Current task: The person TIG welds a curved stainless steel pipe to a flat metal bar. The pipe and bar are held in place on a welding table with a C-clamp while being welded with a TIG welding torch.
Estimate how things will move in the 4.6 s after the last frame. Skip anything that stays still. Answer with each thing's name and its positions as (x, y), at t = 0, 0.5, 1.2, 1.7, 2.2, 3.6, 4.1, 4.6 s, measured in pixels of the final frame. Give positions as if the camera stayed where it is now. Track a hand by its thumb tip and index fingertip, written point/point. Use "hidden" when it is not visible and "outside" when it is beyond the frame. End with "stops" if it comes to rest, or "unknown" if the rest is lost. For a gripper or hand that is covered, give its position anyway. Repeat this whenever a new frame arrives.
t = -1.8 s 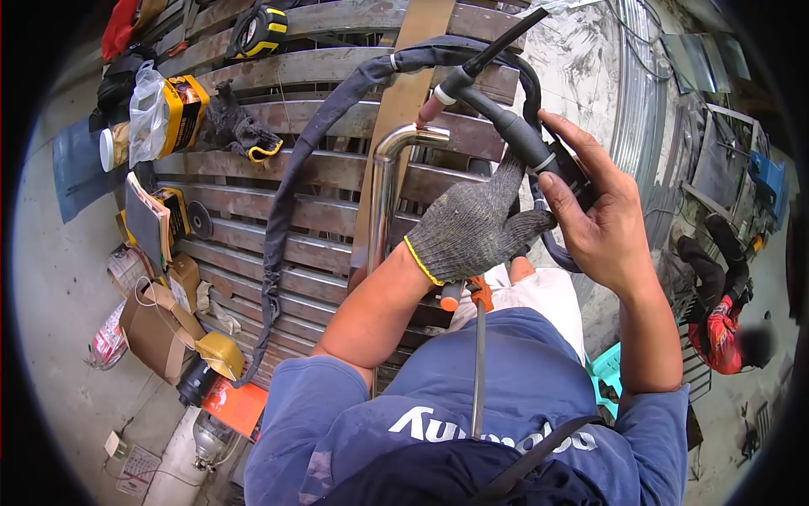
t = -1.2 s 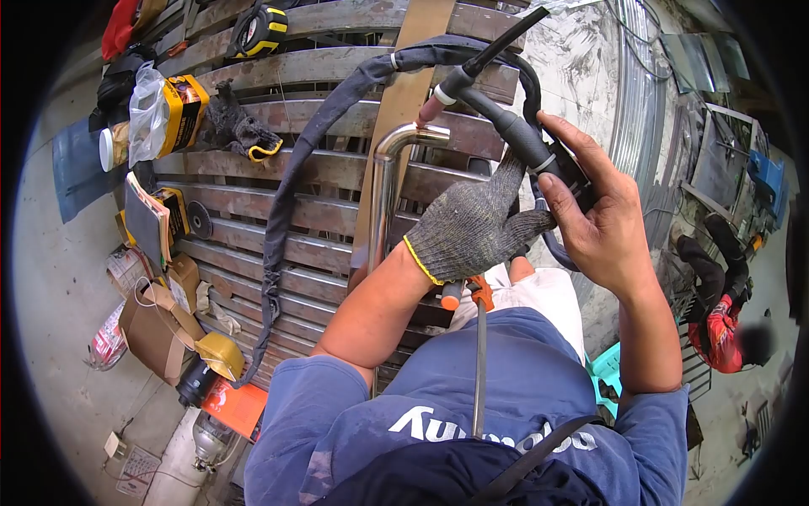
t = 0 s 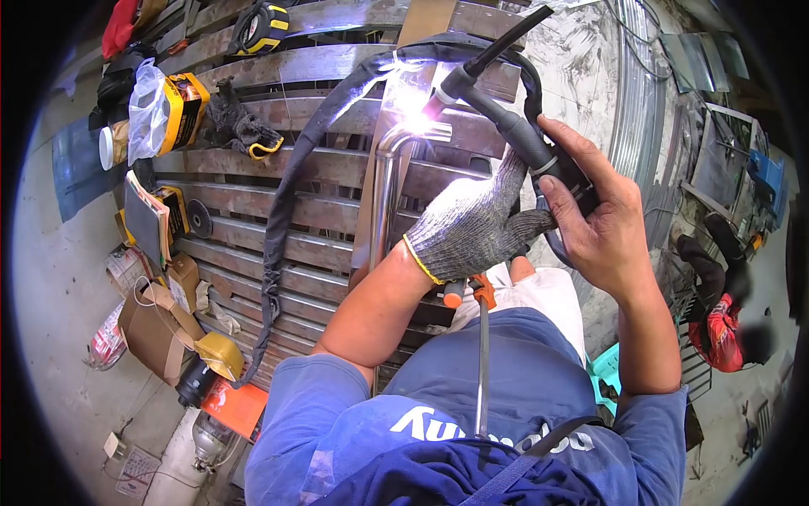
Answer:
black TIG welding torch with hose: (518, 130) (518, 132) (519, 135) (519, 136) (518, 136) (571, 182) (522, 194) (490, 191)
left hand: (549, 222)/(528, 151) (545, 222)/(526, 154) (540, 223)/(527, 157) (546, 225)/(531, 147) (546, 223)/(531, 155) (489, 233)/(511, 208) (502, 252)/(525, 217) (504, 233)/(507, 222)
right hand: (549, 186)/(544, 125) (549, 188)/(546, 124) (551, 185)/(549, 122) (551, 190)/(547, 125) (551, 191)/(545, 126) (564, 241)/(615, 189) (527, 237)/(555, 206) (511, 232)/(524, 212)

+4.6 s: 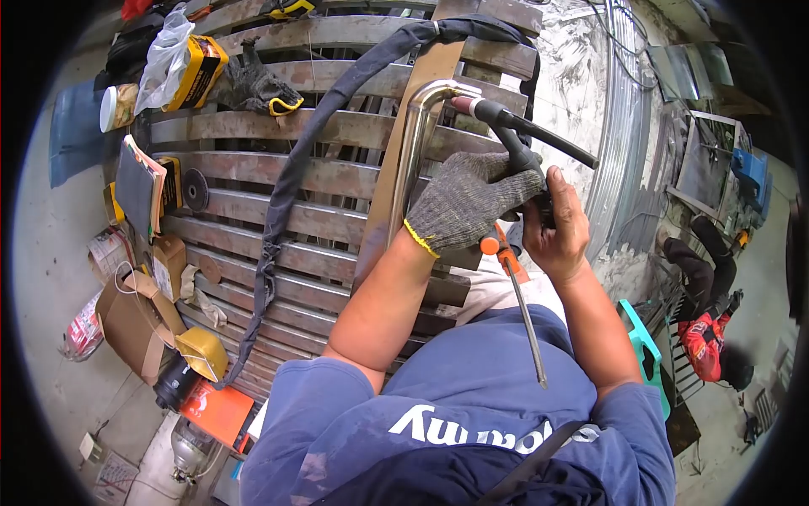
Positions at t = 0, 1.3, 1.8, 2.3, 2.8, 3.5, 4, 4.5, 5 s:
left hand: (534, 184)/(532, 179) (524, 164)/(528, 162) (524, 166)/(527, 164) (522, 172)/(523, 164) (521, 174)/(525, 163) (515, 190)/(522, 172) (515, 190)/(522, 173) (512, 199)/(522, 175) (511, 201)/(520, 176)
right hand: (532, 194)/(552, 163) (531, 185)/(558, 142) (534, 184)/(560, 141) (533, 186)/(561, 142) (534, 186)/(557, 143) (533, 187)/(554, 145) stops

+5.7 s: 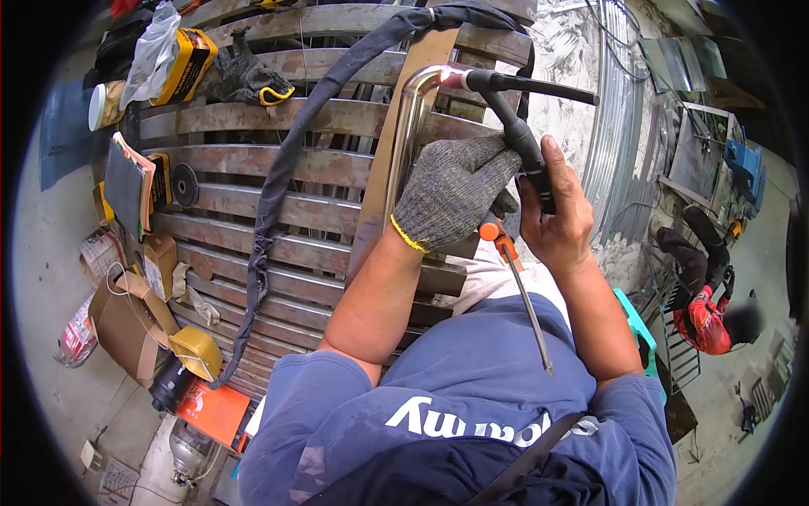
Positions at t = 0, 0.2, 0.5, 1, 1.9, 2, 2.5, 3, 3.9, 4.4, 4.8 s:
black TIG welding torch with hose: (518, 133) (518, 133) (565, 134) (597, 123) (603, 131) (596, 130) (566, 123) (542, 140) (531, 135) (532, 135) (552, 130)
curved stainless steel pipe: (397, 164) (397, 164) (397, 164) (404, 149) (429, 171) (432, 171) (443, 147) stops
left hand: (511, 171)/(520, 157) (509, 182)/(519, 161) (516, 161)/(523, 149) (428, 169)/(386, 154) (437, 209)/(415, 207) (438, 203)/(420, 196) (513, 196)/(510, 151) (519, 188)/(513, 149) (513, 186)/(516, 155) (512, 189)/(512, 171) (516, 193)/(515, 145)
right hand: (528, 178)/(547, 135) (526, 178)/(543, 137) (552, 177)/(616, 146) (586, 166)/(639, 140) (593, 179)/(638, 142) (588, 178)/(627, 138) (572, 173)/(591, 126) (544, 188)/(566, 143) (536, 178)/(553, 133) (535, 181)/(554, 135) (557, 175)/(584, 130)

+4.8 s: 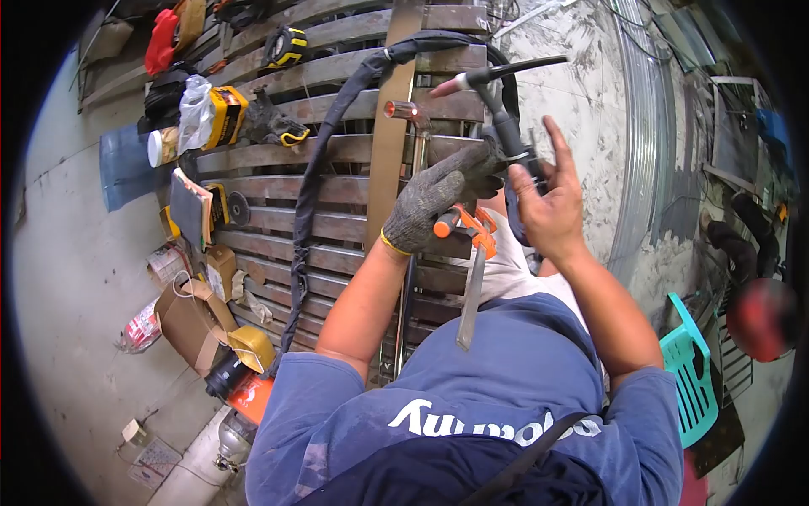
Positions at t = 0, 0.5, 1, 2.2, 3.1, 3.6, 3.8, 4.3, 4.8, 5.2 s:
black TIG welding torch with hose: (506, 129) (664, 76) (755, 142) hidden hidden outside outside (386, 92) (382, 109) (361, 127)
curved stainless steel pipe: (418, 162) (408, 249) (403, 299) (271, 504) hidden hidden hidden hidden hidden hidden
left hand: (467, 193)/(477, 150) (394, 304)/(417, 303) (381, 359)/(395, 351) outside unknown
right hand: (517, 170)/(543, 121) (665, 136)/(694, 82) unknown

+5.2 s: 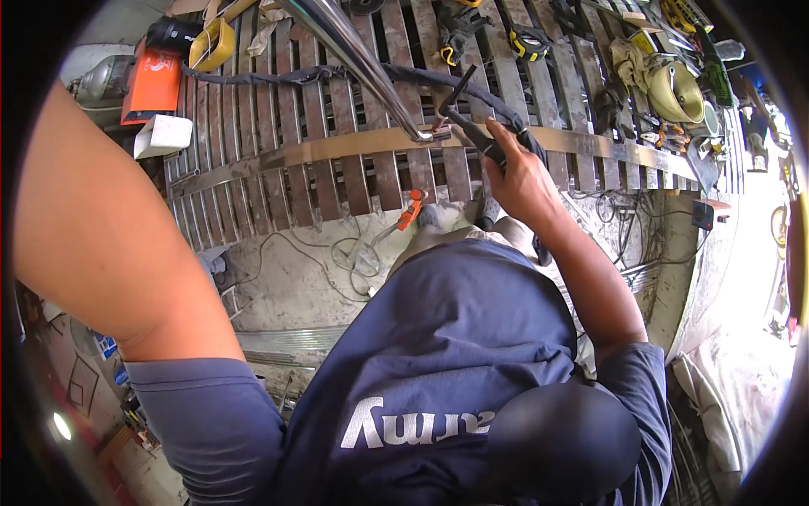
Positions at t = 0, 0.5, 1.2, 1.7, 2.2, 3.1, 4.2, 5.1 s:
right hand: (490, 161)/(492, 117) (487, 157)/(488, 115) (489, 163)/(485, 125) (488, 166)/(486, 127) (483, 165)/(487, 122) (485, 171)/(489, 129) (484, 175)/(489, 130) (482, 178)/(491, 135)

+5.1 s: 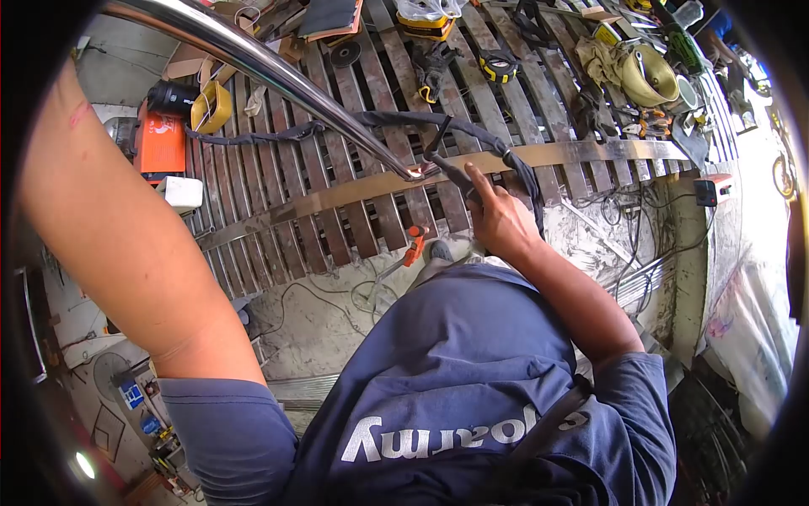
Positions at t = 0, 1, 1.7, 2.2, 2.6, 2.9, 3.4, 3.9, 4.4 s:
black TIG welding torch with hose: (459, 178) (458, 181) (459, 184) (458, 185) (468, 175) (484, 169) (489, 174) (500, 173) (490, 183)
curved stainless steel pipe: hidden hidden hidden hidden hidden hidden (294, 111) (295, 82) (296, 97)
right hand: (472, 205)/(473, 163) (472, 209)/(473, 167) (473, 214)/(471, 171) (473, 215)/(471, 172) (481, 203)/(495, 154) (494, 199)/(511, 152) (501, 206)/(510, 161) (514, 207)/(524, 165) (501, 212)/(505, 170)

